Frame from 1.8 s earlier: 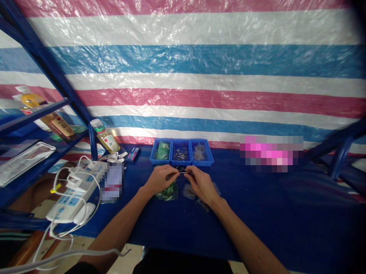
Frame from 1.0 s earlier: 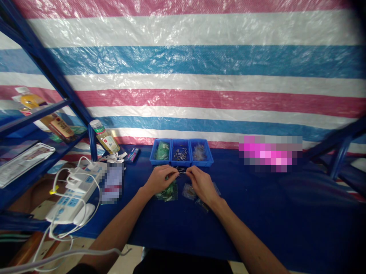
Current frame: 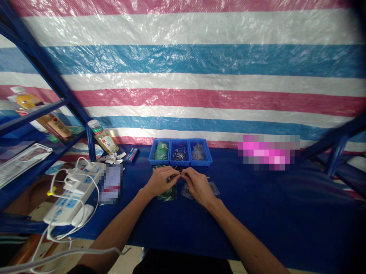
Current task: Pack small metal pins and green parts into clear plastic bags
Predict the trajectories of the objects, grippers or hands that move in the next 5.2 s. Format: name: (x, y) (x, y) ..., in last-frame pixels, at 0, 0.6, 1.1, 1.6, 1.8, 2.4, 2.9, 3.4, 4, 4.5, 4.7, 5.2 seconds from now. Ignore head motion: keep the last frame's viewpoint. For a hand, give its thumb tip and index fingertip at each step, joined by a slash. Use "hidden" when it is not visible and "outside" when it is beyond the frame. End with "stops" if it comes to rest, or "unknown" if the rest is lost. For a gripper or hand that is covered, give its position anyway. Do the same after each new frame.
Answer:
bunch of small dark pins: (171, 177) (170, 177) (165, 171) (164, 171) (164, 171) (165, 171) (167, 174) stops
left hand: (179, 177)/(180, 176) (179, 176)/(179, 176) (172, 170)/(173, 172) (171, 169)/(171, 171) (171, 170)/(172, 171) (174, 171)/(175, 166) (175, 173)/(177, 171) (176, 173)/(176, 174) stops
right hand: (184, 176)/(181, 177) (185, 174)/(184, 177) (191, 162)/(190, 164) (186, 168)/(184, 170) (185, 170)/(184, 172) (187, 168)/(186, 170) (184, 170)/(182, 172) (181, 173)/(178, 174) stops

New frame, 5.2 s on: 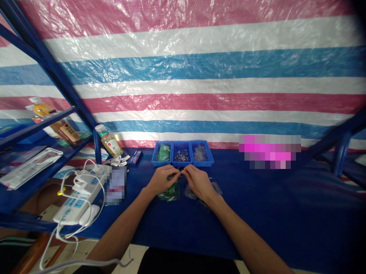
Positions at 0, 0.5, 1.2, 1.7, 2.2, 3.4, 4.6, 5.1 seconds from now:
bunch of small dark pins: (171, 177) (171, 176) (170, 176) (171, 176) (171, 175) (172, 176) (170, 174) (166, 171)
left hand: (179, 175)/(180, 176) (180, 175)/(181, 175) (178, 174)/(179, 175) (179, 174)/(180, 175) (179, 174)/(179, 175) (179, 176)/(180, 176) (178, 174)/(177, 174) (172, 171)/(171, 173)
right hand: (184, 173)/(183, 175) (185, 173)/(183, 175) (185, 173)/(182, 172) (186, 171)/(184, 173) (187, 170)/(186, 173) (183, 175)/(180, 176) (186, 171)/(184, 173) (195, 160)/(193, 157)

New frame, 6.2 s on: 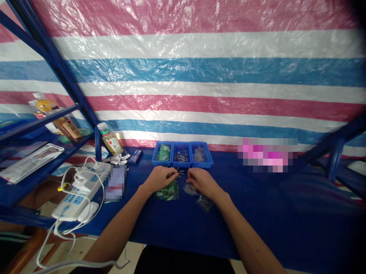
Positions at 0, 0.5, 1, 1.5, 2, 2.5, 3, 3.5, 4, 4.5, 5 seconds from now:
small clear plastic bag: hidden (205, 192) (212, 192) (198, 189) (196, 188) (196, 188) (195, 187) (193, 179) (186, 176) stops
bunch of small dark pins: (170, 175) (173, 176) (177, 182) (175, 182) (172, 178) (170, 176) (171, 177) (175, 179) (172, 178) stops
left hand: (177, 175)/(177, 175) (179, 176)/(180, 176) (186, 184)/(187, 182) (184, 182)/(185, 183) (180, 177)/(181, 178) (179, 175)/(180, 176) (180, 176)/(181, 177) (185, 180)/(185, 179) (183, 177)/(183, 178) (184, 178)/(183, 179) (181, 174)/(184, 165)
right hand: (188, 181)/(191, 181) (207, 210)/(192, 181) (219, 196)/(221, 188) (204, 191)/(205, 185) (205, 177)/(205, 175) (198, 177)/(194, 176) (201, 189)/(199, 185) (194, 178)/(199, 176) (187, 179)/(189, 176) (188, 176)/(189, 177) (189, 174)/(194, 170)

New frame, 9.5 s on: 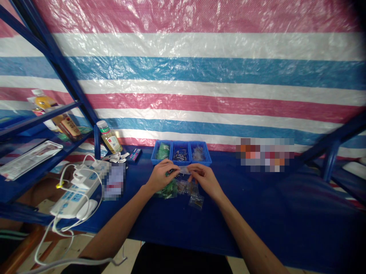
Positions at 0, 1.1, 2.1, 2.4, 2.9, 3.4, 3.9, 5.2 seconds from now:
small clear plastic bag: (184, 170) (184, 173) (185, 171) (192, 162) hidden hidden hidden hidden
right hand: (189, 171)/(188, 170) (189, 172)/(189, 172) (189, 172)/(190, 171) (196, 165)/(197, 165) (191, 171)/(190, 171) (187, 177)/(183, 175) (184, 177)/(181, 177) (184, 175)/(183, 176)

